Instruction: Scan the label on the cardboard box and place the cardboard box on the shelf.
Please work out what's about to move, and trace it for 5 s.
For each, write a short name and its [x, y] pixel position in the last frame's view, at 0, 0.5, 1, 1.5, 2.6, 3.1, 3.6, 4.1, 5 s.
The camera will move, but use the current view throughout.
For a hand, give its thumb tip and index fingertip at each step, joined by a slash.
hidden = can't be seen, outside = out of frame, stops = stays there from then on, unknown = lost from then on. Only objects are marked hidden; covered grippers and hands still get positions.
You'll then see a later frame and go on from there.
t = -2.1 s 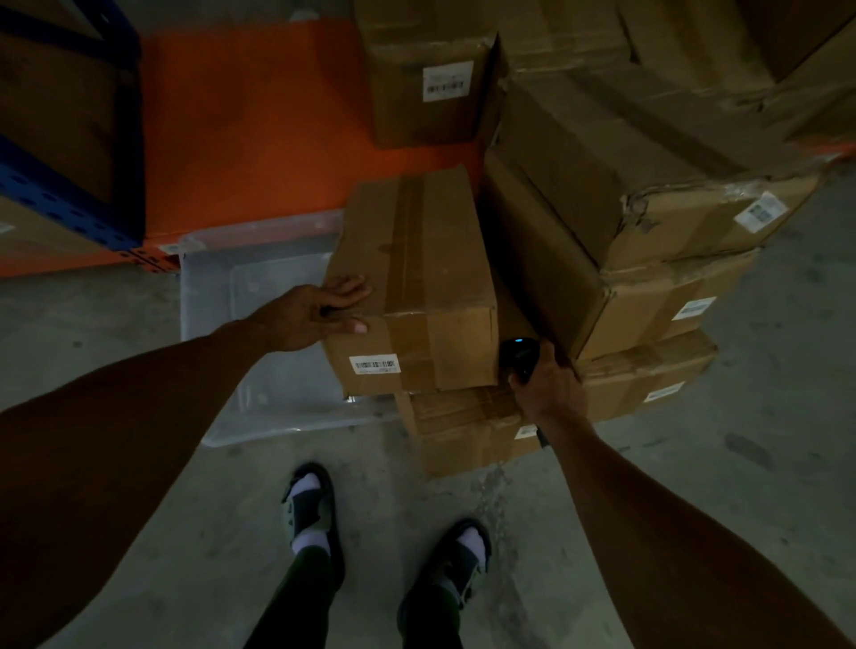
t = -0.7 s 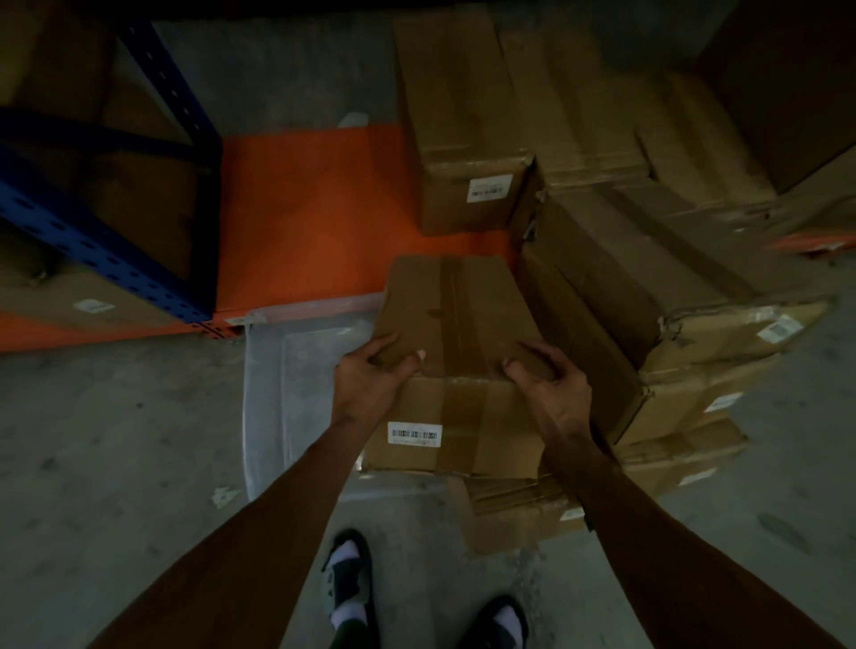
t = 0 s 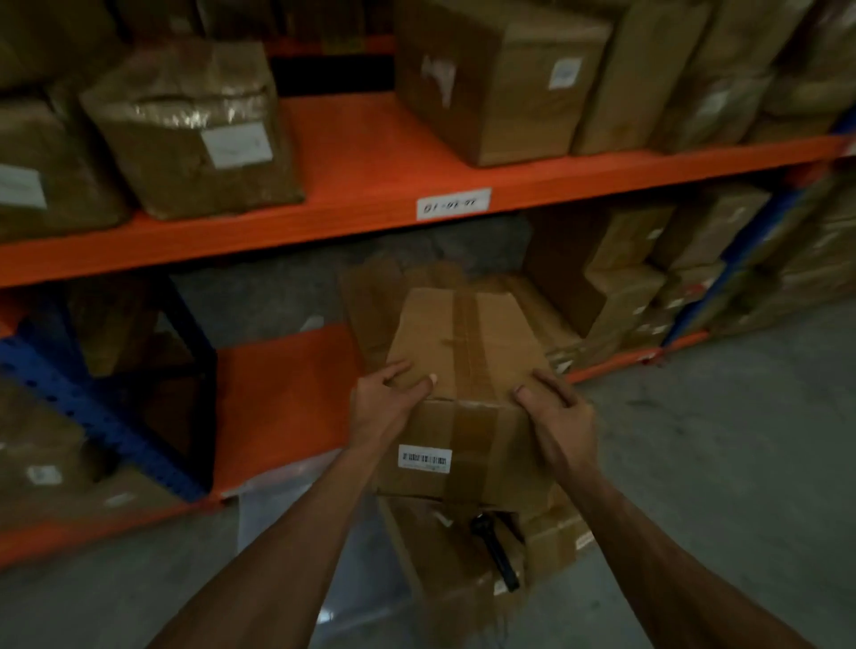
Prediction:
cardboard box with barcode label: [465, 395] [688, 307] outside outside outside outside outside outside hidden
left hand: [435, 378]/[413, 357] [628, 256]/[590, 231] outside outside outside outside outside [171, 108]/[117, 44] [434, 533]/[407, 507]
right hand: [515, 387]/[531, 368] [794, 295]/[823, 267] outside outside outside outside outside [230, 68]/[238, 6] [470, 501]/[485, 475]

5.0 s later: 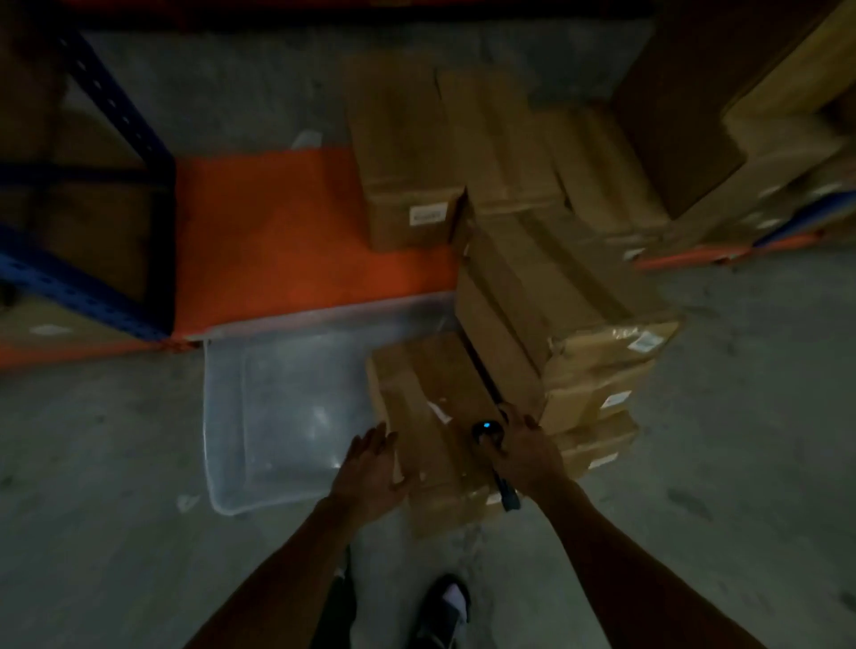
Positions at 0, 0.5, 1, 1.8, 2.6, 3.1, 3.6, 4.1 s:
cardboard box with torn sticker: [431, 422] [431, 422] [438, 415] [431, 379] [433, 375] [435, 375] [434, 371] [437, 366]
black handheld barcode scanner: [495, 452] [493, 452] [518, 464] [497, 400] [500, 388] [529, 366] [569, 302] [563, 294]
left hand: [424, 468]/[393, 422] [454, 507]/[458, 478] [436, 451]/[449, 426] [443, 378]/[430, 338] [443, 374]/[430, 334] [444, 372]/[431, 332] [444, 366]/[429, 326] [444, 358]/[429, 320]
right hand: [479, 434]/[505, 400] [482, 453]/[498, 422] [513, 469]/[525, 438] [487, 397]/[505, 378] [482, 386]/[510, 365] [513, 376]/[546, 342] [557, 304]/[591, 278] [534, 302]/[583, 269]

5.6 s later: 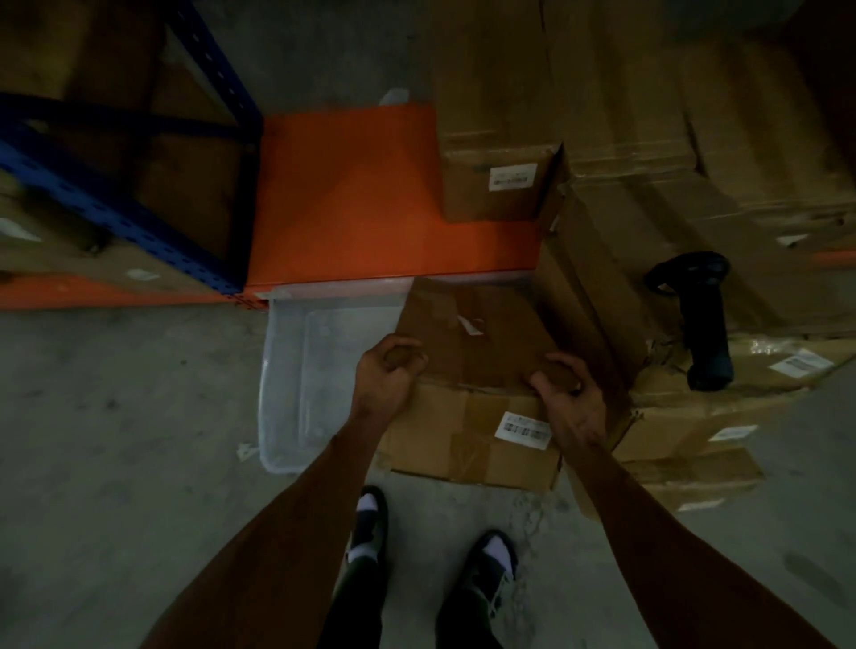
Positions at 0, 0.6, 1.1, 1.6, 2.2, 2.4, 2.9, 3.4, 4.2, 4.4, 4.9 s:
cardboard box with torn sticker: [471, 384] [260, 502] hidden hidden hidden hidden hidden hidden hidden hidden hidden
left hand: [422, 359]/[422, 347] [198, 231]/[185, 189] unknown
right hand: [531, 373]/[545, 355] [656, 278]/[723, 206] unknown

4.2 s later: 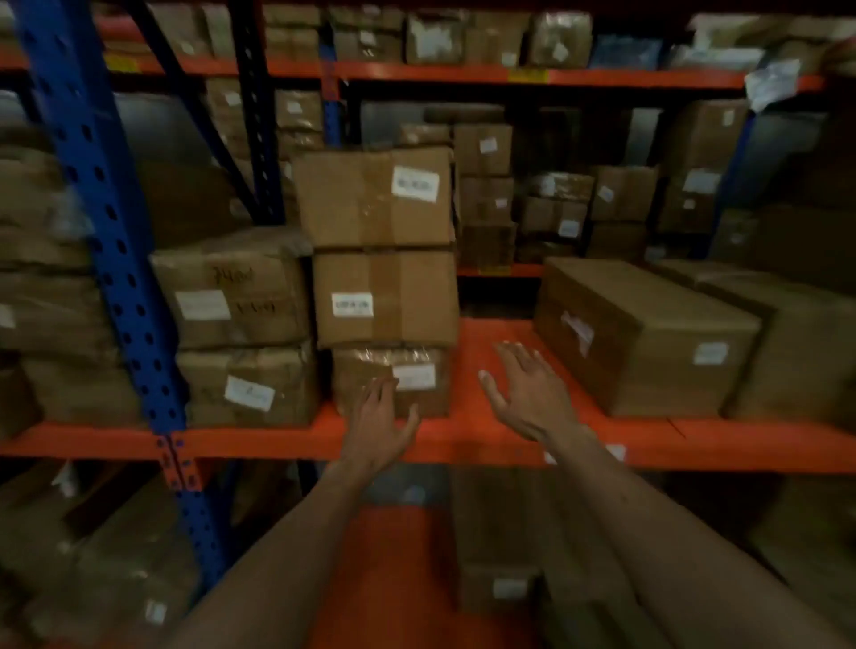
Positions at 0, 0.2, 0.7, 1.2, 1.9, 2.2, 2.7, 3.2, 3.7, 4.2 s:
left hand: [415, 407]/[396, 393] [463, 506]/[442, 481] outside outside outside outside outside outside outside outside
right hand: [484, 374]/[499, 351] [522, 480]/[541, 456] outside outside outside outside outside outside outside outside

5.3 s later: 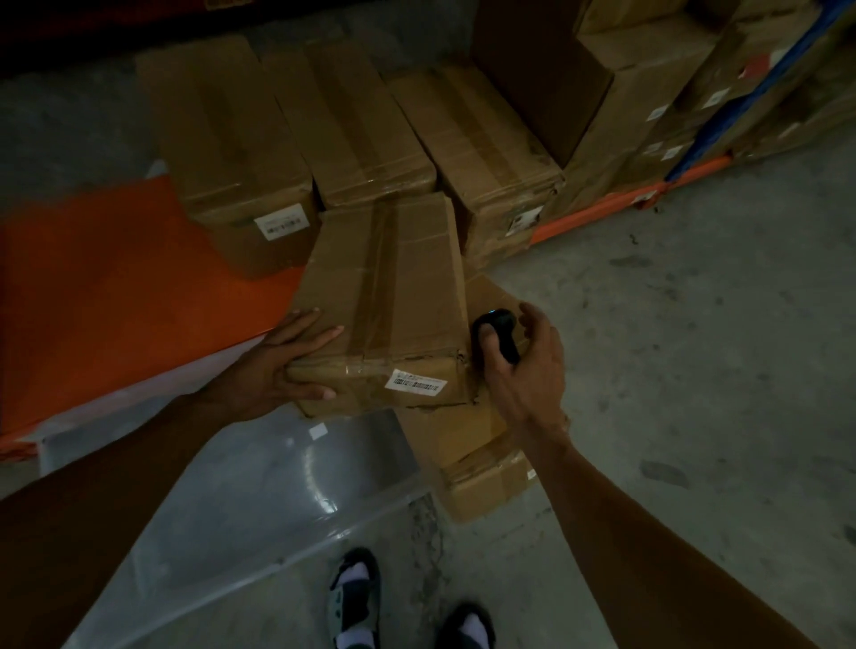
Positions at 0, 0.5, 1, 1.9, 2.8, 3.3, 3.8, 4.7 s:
flat cardboard box: [381, 305] [386, 307] [383, 299] outside hidden outside outside outside
black handheld barcode scanner: [498, 341] [516, 371] [516, 371] [516, 371] hidden hidden hidden hidden
left hand: [329, 395]/[339, 327] [333, 343]/[306, 306] [307, 305]/[288, 277] unknown
right hand: [486, 328]/[523, 304] [412, 333]/[436, 303] [424, 305]/[440, 273] unknown

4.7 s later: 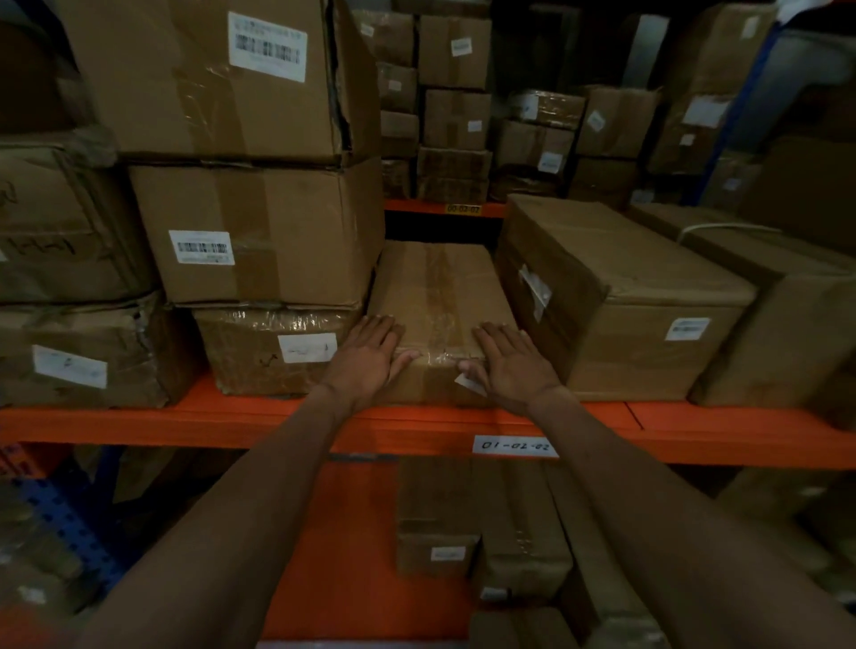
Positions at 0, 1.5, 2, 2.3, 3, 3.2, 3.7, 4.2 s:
taped cardboard box: [522, 629] [522, 629] [522, 629] [522, 629] [522, 629] [522, 629] outside outside
left hand: [416, 348]/[398, 330] outside outside outside outside outside outside outside
right hand: [465, 358]/[477, 324] outside outside outside outside outside outside outside

